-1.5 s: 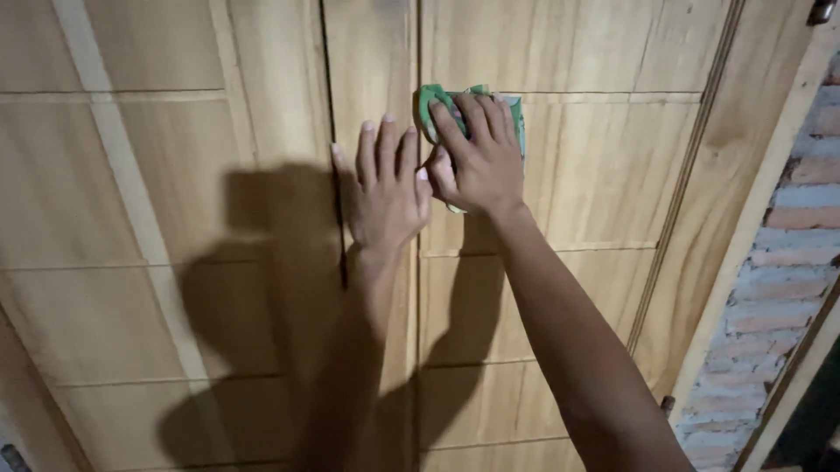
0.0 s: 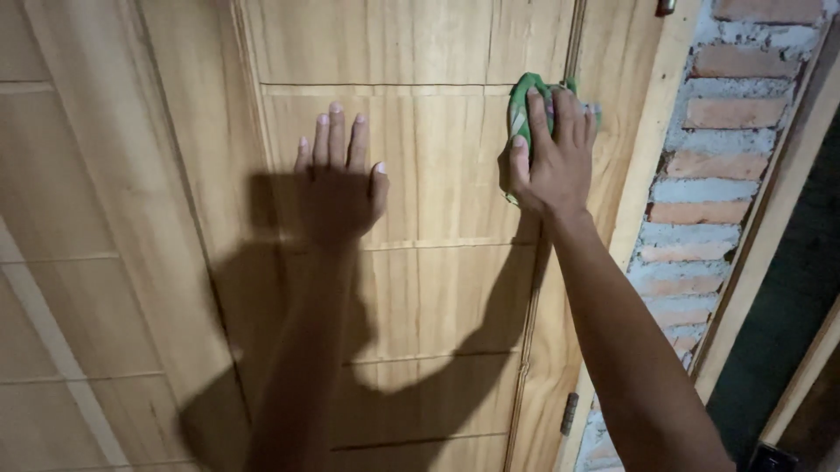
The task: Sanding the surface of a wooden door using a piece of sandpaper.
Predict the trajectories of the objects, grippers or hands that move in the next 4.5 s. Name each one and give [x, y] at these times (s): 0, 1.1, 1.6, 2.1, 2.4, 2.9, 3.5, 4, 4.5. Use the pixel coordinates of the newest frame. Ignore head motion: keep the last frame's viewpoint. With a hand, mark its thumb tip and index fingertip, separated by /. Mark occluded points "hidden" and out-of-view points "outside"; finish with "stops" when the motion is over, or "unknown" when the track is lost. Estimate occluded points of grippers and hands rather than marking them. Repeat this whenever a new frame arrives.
green patterned cloth: [549, 131] [403, 123] [448, 122] [517, 122] [557, 127] [553, 126] [431, 139] [460, 138] [553, 128]
left hand: [376, 164]/[359, 115] [375, 140]/[359, 116] [356, 158]/[348, 117] [363, 162]/[355, 120] [368, 170]/[372, 127] [395, 174]/[384, 129] [416, 173]/[401, 126] [388, 172]/[384, 122] [476, 184]/[476, 128]
right hand: [516, 141]/[531, 92] [372, 137]/[364, 90] [404, 137]/[416, 85] [478, 134]/[496, 86] [525, 131]/[549, 87] [512, 135]/[544, 89] [401, 174]/[398, 127] [430, 174]/[418, 127] [521, 162]/[519, 114]

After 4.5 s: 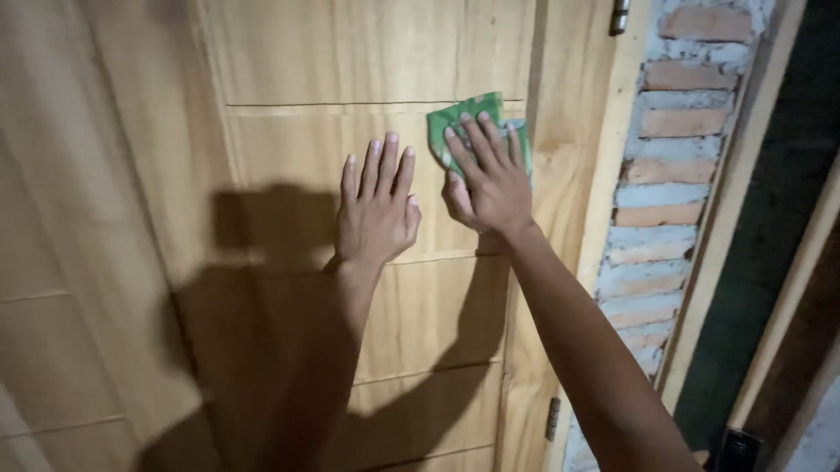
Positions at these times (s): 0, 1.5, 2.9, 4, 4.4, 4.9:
green patterned cloth: [479, 146] [568, 140] [570, 134] [588, 142] [596, 142] [595, 134]
left hand: [412, 201]/[408, 147] [496, 182]/[492, 135] [515, 183]/[514, 136] [514, 176]/[516, 134] [514, 179]/[517, 136] [514, 184]/[514, 140]
right hand: [453, 179]/[447, 133] [547, 137]/[573, 95] [533, 145]/[542, 99] [566, 147]/[594, 99] [575, 145]/[599, 101] [584, 127]/[626, 87]

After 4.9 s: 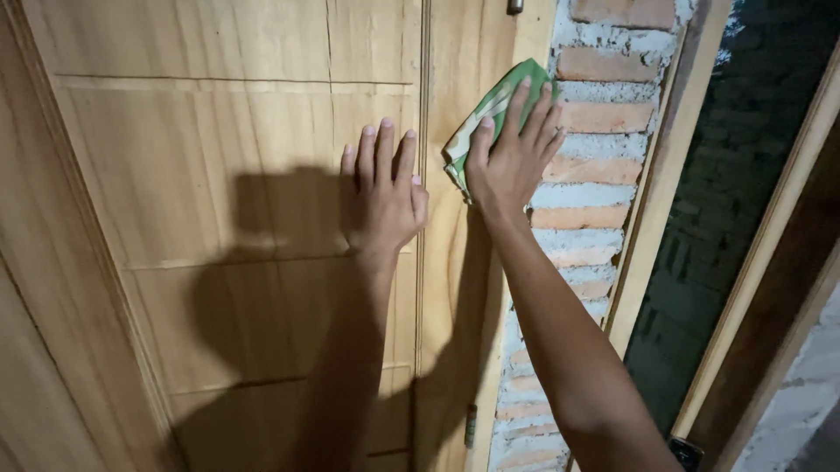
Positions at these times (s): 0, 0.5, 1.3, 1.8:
green patterned cloth: [503, 128] [466, 142] [501, 128] [496, 188]
left hand: [413, 180]/[409, 132] [423, 183]/[411, 142] [425, 193]/[421, 148] [425, 191]/[421, 149]
right hand: [490, 121]/[534, 79] [434, 155]/[444, 102] [481, 129]/[507, 79] [472, 193]/[491, 146]

